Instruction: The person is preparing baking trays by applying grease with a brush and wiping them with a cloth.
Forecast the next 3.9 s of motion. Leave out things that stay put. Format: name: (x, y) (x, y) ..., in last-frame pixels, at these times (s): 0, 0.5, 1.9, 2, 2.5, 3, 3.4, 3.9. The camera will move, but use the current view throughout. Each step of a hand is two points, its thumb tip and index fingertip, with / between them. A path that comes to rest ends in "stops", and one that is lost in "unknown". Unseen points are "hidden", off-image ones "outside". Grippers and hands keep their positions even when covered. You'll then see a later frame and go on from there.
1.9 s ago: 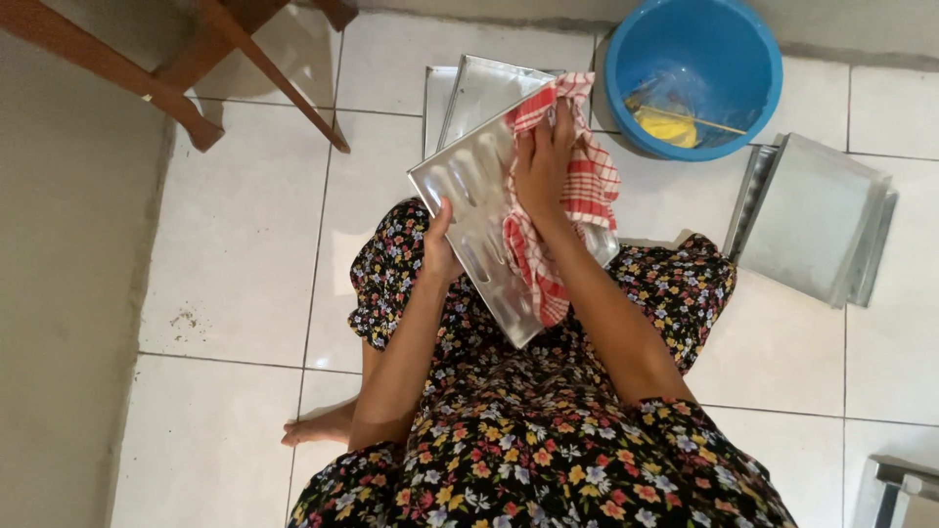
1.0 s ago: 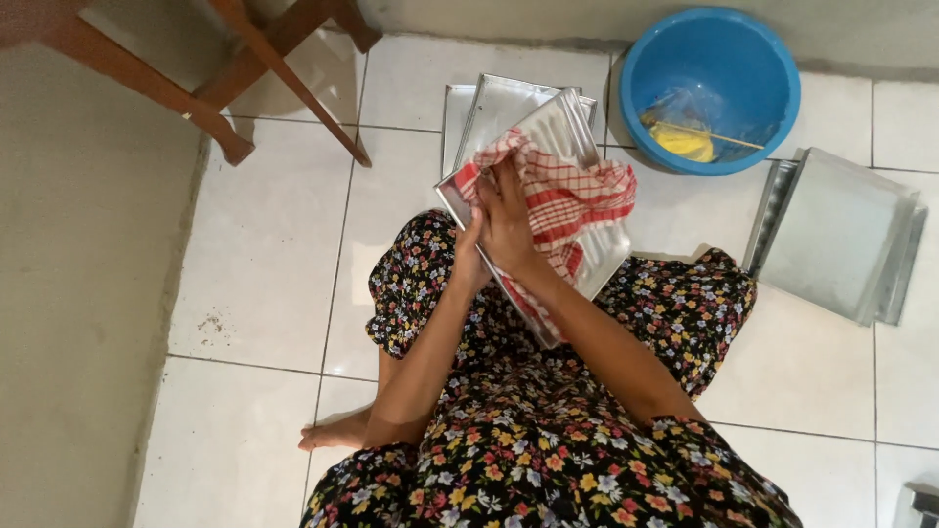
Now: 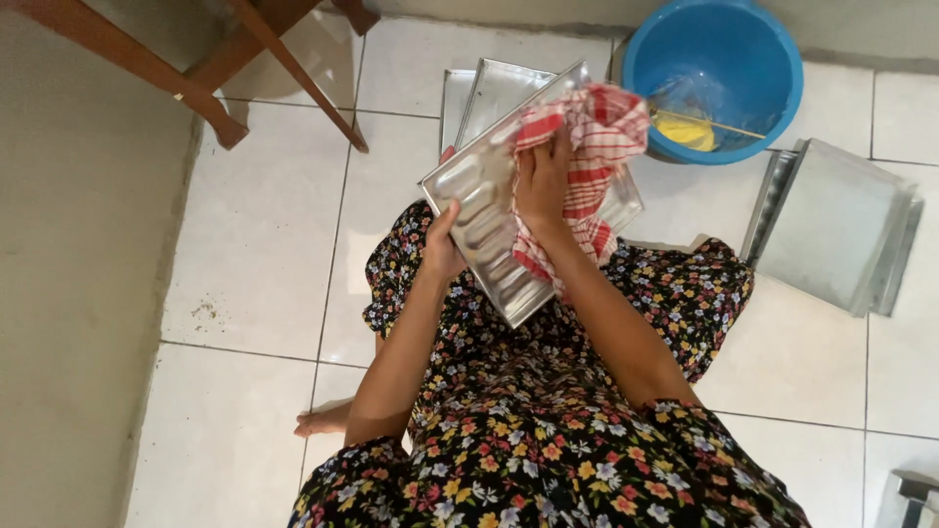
metal baking tray with oblong molds: (534, 195) (536, 197) (534, 200) (526, 190) (515, 159) (488, 162) (484, 120) (509, 147)
red and white checkered cloth: (581, 170) (591, 173) (526, 217) (518, 218) (541, 224) (547, 205) (527, 196) (511, 235)
left hand: (455, 195)/(482, 190) (451, 214)/(477, 202) (433, 197)/(461, 181) (429, 184)/(456, 166) (410, 156)/(426, 160) (366, 151)/(403, 143) (381, 197)/(426, 144) (441, 171)/(455, 180)
right hand: (520, 150)/(531, 123) (550, 115)/(555, 101) (443, 231)/(434, 213) (438, 244)/(432, 225) (464, 271)/(470, 249) (512, 283)/(513, 250) (501, 212)/(499, 199) (478, 242)/(468, 209)

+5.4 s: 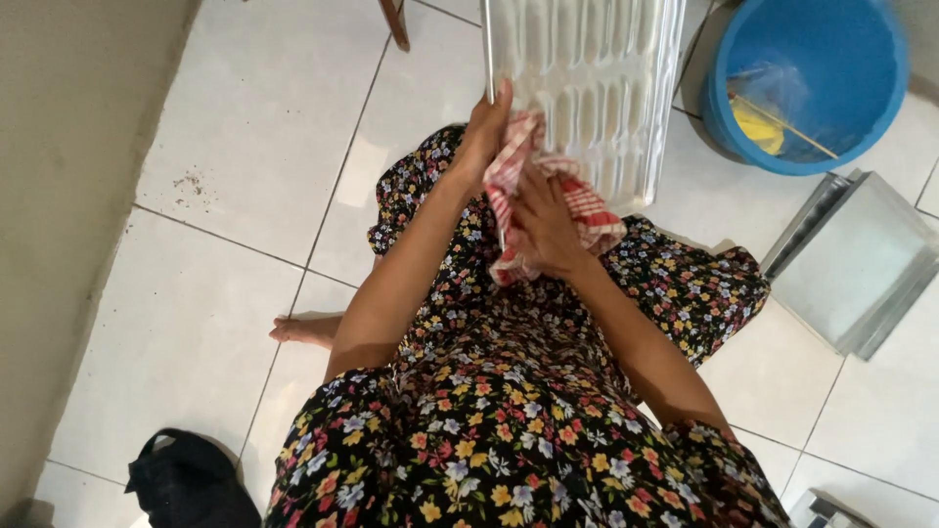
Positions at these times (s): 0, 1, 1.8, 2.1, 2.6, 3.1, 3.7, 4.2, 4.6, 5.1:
metal baking tray with oblong molds: (578, 100) (586, 177) (581, 145) (543, 82) (554, 93) (589, 100) (541, 92) (571, 153) (595, 185) (604, 178)
red and white checkered cloth: (546, 198) (599, 167) (567, 183) (563, 184) (586, 194) (536, 169) (514, 212) (550, 184) (567, 171) (590, 156)
left hand: (507, 84)/(504, 85) (507, 161)/(511, 157) (506, 130)/(532, 148) (459, 72)/(475, 74) (481, 76)/(487, 76) (500, 120)/(488, 129) (460, 118)/(457, 123) (504, 166)/(502, 167) (516, 182)/(524, 188) (548, 176)/(551, 185)
right hand: (509, 230)/(494, 182) (564, 114)/(566, 84) (508, 163)/(506, 143) (488, 241)/(507, 219) (548, 200)/(563, 195) (511, 188)/(519, 175) (493, 243)/(511, 217) (500, 169)/(506, 166) (528, 138)/(532, 139) (591, 107)/(593, 94)

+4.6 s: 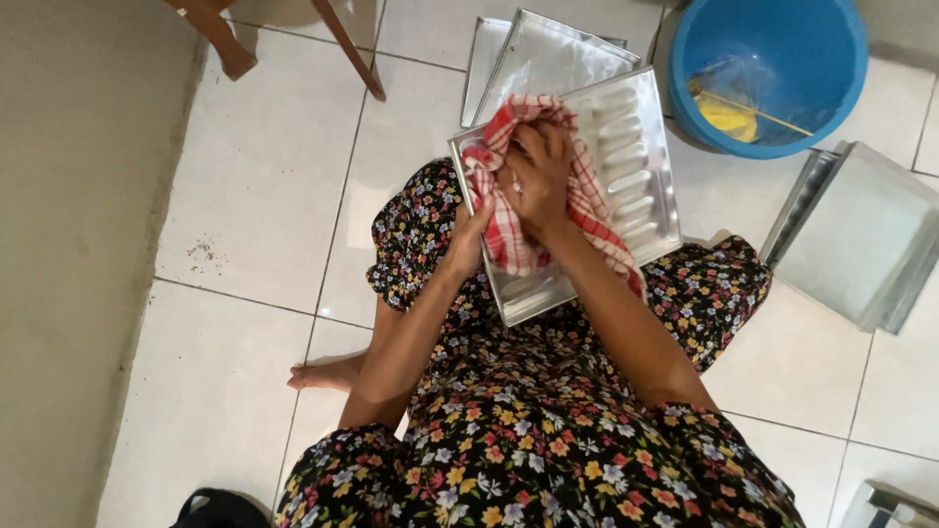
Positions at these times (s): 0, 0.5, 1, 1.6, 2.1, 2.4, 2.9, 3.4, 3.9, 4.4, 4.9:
metal baking tray with oblong molds: (569, 194) (571, 186) (556, 177) (564, 152) (566, 141) (568, 155) (541, 168) (554, 167) (588, 155) (570, 175) (585, 148)
red and white checkered cloth: (541, 185) (562, 167) (587, 153) (552, 180) (544, 183) (586, 136) (584, 135) (607, 122) (610, 122) (623, 120) (533, 141)
left hand: (493, 202)/(504, 207) (516, 192)/(525, 200) (492, 179)/(487, 177) (500, 145)/(511, 159) (482, 133)/(497, 157) (498, 161)/(512, 149) (469, 160)/(465, 163) (484, 171)/(502, 168) (495, 165)/(472, 176) (494, 180)/(507, 178) (506, 136)/(528, 156)
right hand: (499, 160)/(504, 161) (554, 123)/(555, 111) (562, 120)/(584, 109) (493, 166)/(501, 154) (493, 162)/(501, 150) (538, 104)/(587, 74) (611, 101)/(614, 68) (646, 124)/(747, 83) (576, 138)/(575, 116) (599, 121)/(611, 93) (497, 166)/(492, 144)

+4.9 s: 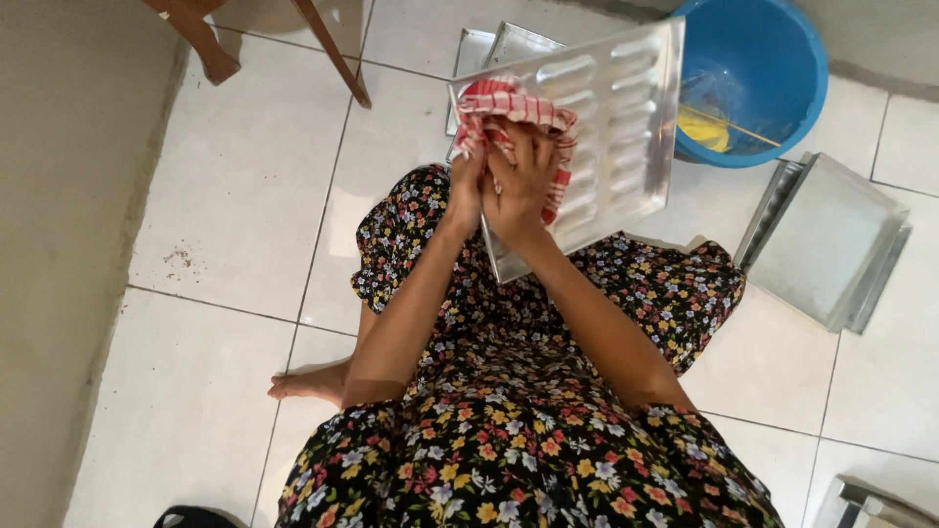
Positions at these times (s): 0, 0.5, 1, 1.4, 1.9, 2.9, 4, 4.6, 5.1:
metal baking tray with oblong molds: (569, 147) (523, 117) (518, 126) (491, 79) (488, 57) (470, 97) (534, 166) (583, 221) (572, 207)
red and white checkered cloth: (518, 139) (506, 202) (541, 192) (531, 146) (529, 115) (511, 146) (565, 213) (562, 174) (605, 164)
left hand: (492, 133)/(513, 154) (422, 106)/(437, 122) (399, 116)/(431, 120) (520, 217)/(570, 218) (605, 270)/(666, 324) (507, 325)/(532, 344) (429, 136)/(431, 119) (509, 205)/(493, 169) (503, 200)/(484, 162)
right hand: (482, 164)/(478, 142) (469, 252)/(492, 230) (514, 212)/(526, 211) (494, 154)/(503, 158) (495, 123)/(498, 125) (481, 155)/(490, 166) (539, 219)/(544, 224) (526, 168)/(535, 154) (596, 149)/(590, 121)

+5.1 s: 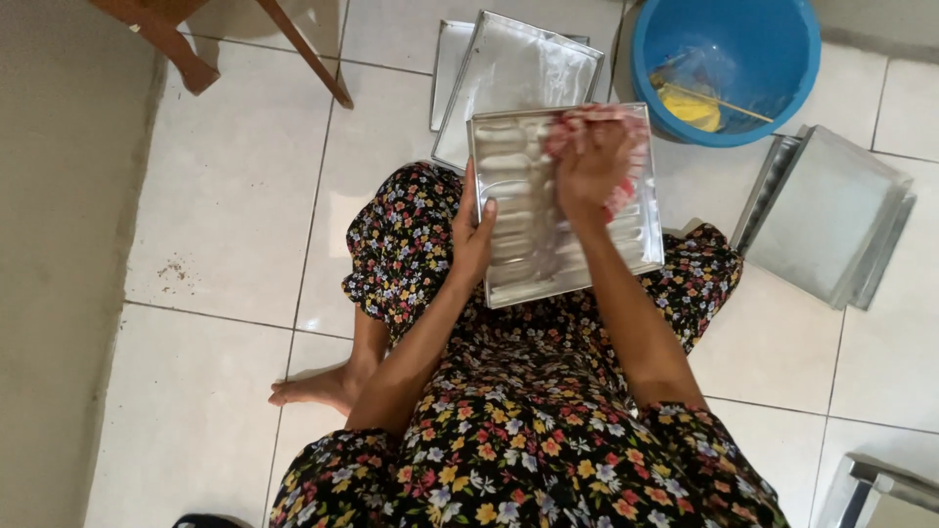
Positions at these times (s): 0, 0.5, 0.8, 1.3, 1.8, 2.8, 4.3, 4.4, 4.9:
metal baking tray with oblong molds: (565, 202) (557, 199) (571, 196) (548, 155) (531, 152) (508, 152) (524, 180) (544, 187) (543, 187)
red and white checkered cloth: (597, 154) (570, 159) (537, 145) (513, 219) (547, 212) (582, 199) (586, 220) (556, 224) (563, 220)
left hand: (493, 199)/(471, 161) (491, 192)/(474, 154) (496, 188)/(477, 144) (472, 149)/(446, 111) (449, 149)/(419, 113) (425, 154)/(395, 115) (439, 168)/(423, 133) (461, 169)/(446, 134) (464, 166)/(448, 131)
right hand: (586, 139)/(579, 110) (538, 148)/(544, 126) (497, 159)/(496, 126) (479, 274)/(491, 248) (524, 228)/(529, 227) (554, 218)/(558, 214) (563, 270)/(574, 250) (529, 276)/(528, 251) (534, 271)/(539, 251)

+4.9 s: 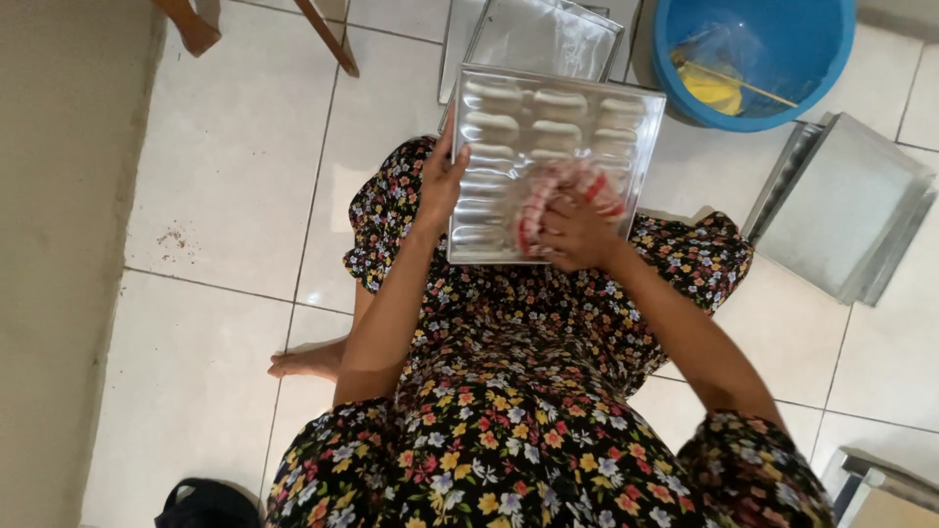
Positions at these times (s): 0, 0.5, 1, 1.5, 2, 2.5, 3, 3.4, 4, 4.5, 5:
metal baking tray with oblong molds: (549, 169) (541, 169) (546, 178) (548, 189) (550, 214) (554, 200) (538, 164) (550, 176) (539, 144) (532, 138) (546, 149)
red and white checkered cloth: (568, 204) (573, 192) (568, 176) (560, 168) (552, 166) (554, 161) (568, 170) (606, 136) (509, 155) (503, 184) (510, 137)
left hand: (468, 144)/(451, 107) (462, 147)/(449, 110) (463, 155)/(449, 117) (465, 162)/(455, 123) (480, 170)/(473, 132) (477, 170)/(467, 130) (453, 150)/(435, 112) (469, 160)/(453, 122) (452, 141)/(428, 105) (444, 132)/(419, 98) (469, 142)/(447, 102)
right hand: (537, 256)/(543, 235) (538, 247)/(544, 225) (528, 225)/(538, 207) (518, 226)/(530, 205) (515, 222)/(525, 199) (509, 194)/(517, 182) (537, 184)/(542, 177) (576, 124)/(583, 110) (466, 191)/(457, 162) (468, 217)/(464, 200) (479, 156)/(478, 141)

